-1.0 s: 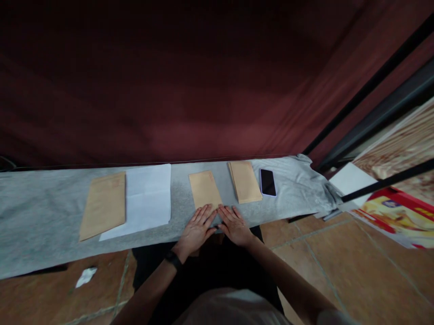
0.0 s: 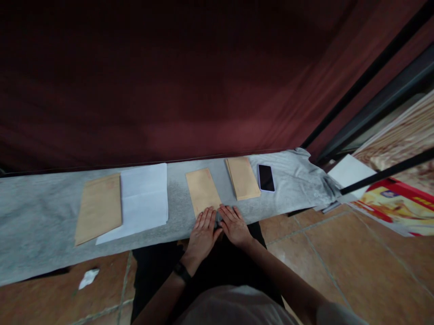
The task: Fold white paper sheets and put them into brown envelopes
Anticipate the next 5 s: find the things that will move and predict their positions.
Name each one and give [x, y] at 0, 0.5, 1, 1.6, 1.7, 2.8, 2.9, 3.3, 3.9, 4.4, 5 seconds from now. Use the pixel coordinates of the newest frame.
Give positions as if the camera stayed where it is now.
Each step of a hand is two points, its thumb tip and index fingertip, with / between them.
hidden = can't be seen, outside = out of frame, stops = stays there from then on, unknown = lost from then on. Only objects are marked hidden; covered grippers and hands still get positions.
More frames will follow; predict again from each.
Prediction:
left hand: [220, 229]/[216, 213] [214, 228]/[215, 213] [201, 222]/[209, 212] [202, 217]/[209, 210] [201, 217]/[209, 210] [202, 214]/[195, 214] [204, 215]/[198, 217] [199, 219]/[199, 224] [211, 188]/[209, 178] [204, 211]/[201, 199] [201, 213]/[189, 202]
right hand: [222, 224]/[218, 211] [218, 223]/[215, 211] [220, 220]/[215, 210] [220, 218]/[214, 209] [221, 216]/[214, 208] [215, 208]/[213, 210] [220, 208]/[217, 202] [212, 231]/[208, 216] [211, 231]/[205, 217] [211, 232]/[206, 217] [208, 229]/[206, 217]

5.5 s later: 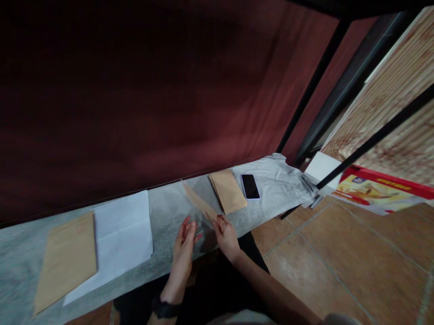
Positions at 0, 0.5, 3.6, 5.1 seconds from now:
brown envelope: [201, 203] [201, 212] [227, 192] [229, 192]
white paper sheet: [119, 239] [119, 239] [119, 239] [166, 221]
left hand: [195, 225]/[191, 219] [205, 234]/[201, 232] [224, 204]/[216, 189] [188, 252]/[194, 238]

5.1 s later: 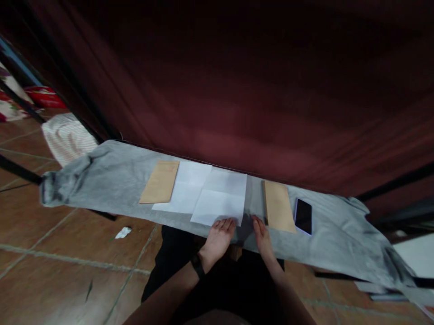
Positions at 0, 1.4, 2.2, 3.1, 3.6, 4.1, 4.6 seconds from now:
white paper sheet: [221, 196] [233, 203] [235, 203] [236, 205] [235, 207] [244, 187] [249, 200]
left hand: [228, 231]/[236, 224] [234, 199]/[235, 190] [233, 203]/[233, 192] [218, 235]/[223, 219] [215, 227]/[221, 222] [216, 199]/[209, 183] [220, 202]/[216, 201]
right hand: [255, 224]/[250, 218] [235, 198]/[235, 191] [244, 197]/[247, 189] [242, 239]/[243, 222] [246, 241]/[243, 227] [274, 201]/[267, 199] [284, 171]/[279, 171]

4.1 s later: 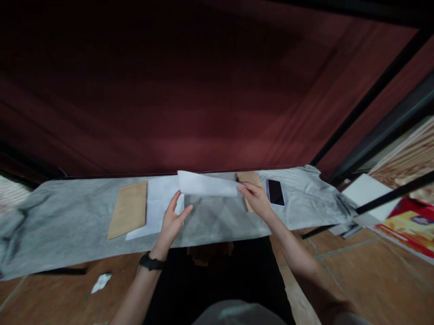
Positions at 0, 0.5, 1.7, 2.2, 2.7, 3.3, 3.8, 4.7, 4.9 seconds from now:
white paper sheet: [209, 185] [219, 195] [215, 210] [213, 212] [215, 208] [214, 214] [215, 204] stops
left hand: [191, 205]/[181, 192] [194, 207]/[191, 207] [189, 240]/[196, 227] [190, 236]/[196, 233] [197, 224]/[197, 223] [196, 233]/[200, 230] [197, 212]/[194, 219] [198, 204]/[195, 205] [198, 204]/[195, 205]
right hand: [238, 189]/[234, 188] [240, 160]/[238, 162] [234, 232]/[227, 228] [240, 231]/[230, 228] [237, 221]/[235, 223] [237, 226]/[233, 226] [237, 212]/[237, 216] [225, 207]/[225, 200] [216, 207]/[217, 197]

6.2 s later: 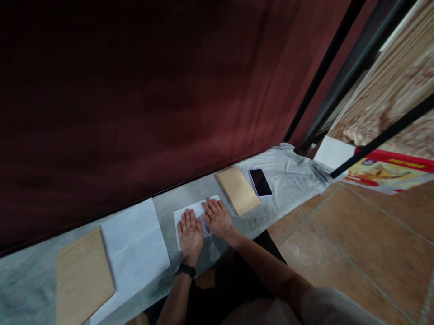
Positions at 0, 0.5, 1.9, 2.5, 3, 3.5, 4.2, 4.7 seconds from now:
white paper sheet: [199, 220] [199, 221] [201, 220] [198, 222] [198, 204] [199, 224] stops
left hand: [197, 223]/[192, 212] [202, 217]/[194, 207] [188, 229]/[179, 220] [185, 235]/[183, 232] [178, 229]/[182, 226] [183, 233]/[177, 219] [206, 239]/[205, 225] [198, 245]/[197, 230]
right hand: [204, 216]/[204, 204] [211, 214]/[213, 201] [215, 217]/[216, 203] [213, 223]/[212, 209] [208, 207]/[203, 204] [218, 230]/[212, 238] [214, 232]/[209, 220] [207, 230]/[202, 218]

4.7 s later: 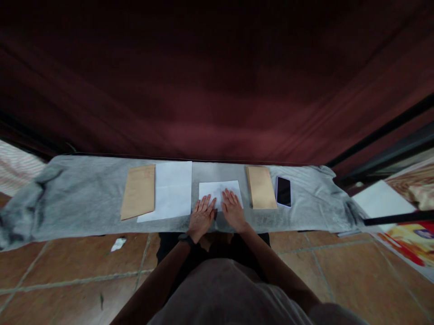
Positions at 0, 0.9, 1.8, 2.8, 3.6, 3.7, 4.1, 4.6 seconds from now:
left hand: [214, 212]/[216, 200] [215, 212]/[217, 200] [224, 205]/[225, 195] [219, 208]/[223, 198] [222, 203]/[223, 193] [222, 200]/[223, 190] [215, 197]/[214, 186] [216, 197]/[215, 187]
right hand: [224, 204]/[223, 194] [220, 194]/[219, 186] [222, 218]/[221, 208] [226, 209]/[223, 201] [229, 197]/[230, 188] [229, 197]/[230, 188] [228, 196]/[229, 187] [223, 197]/[225, 187]

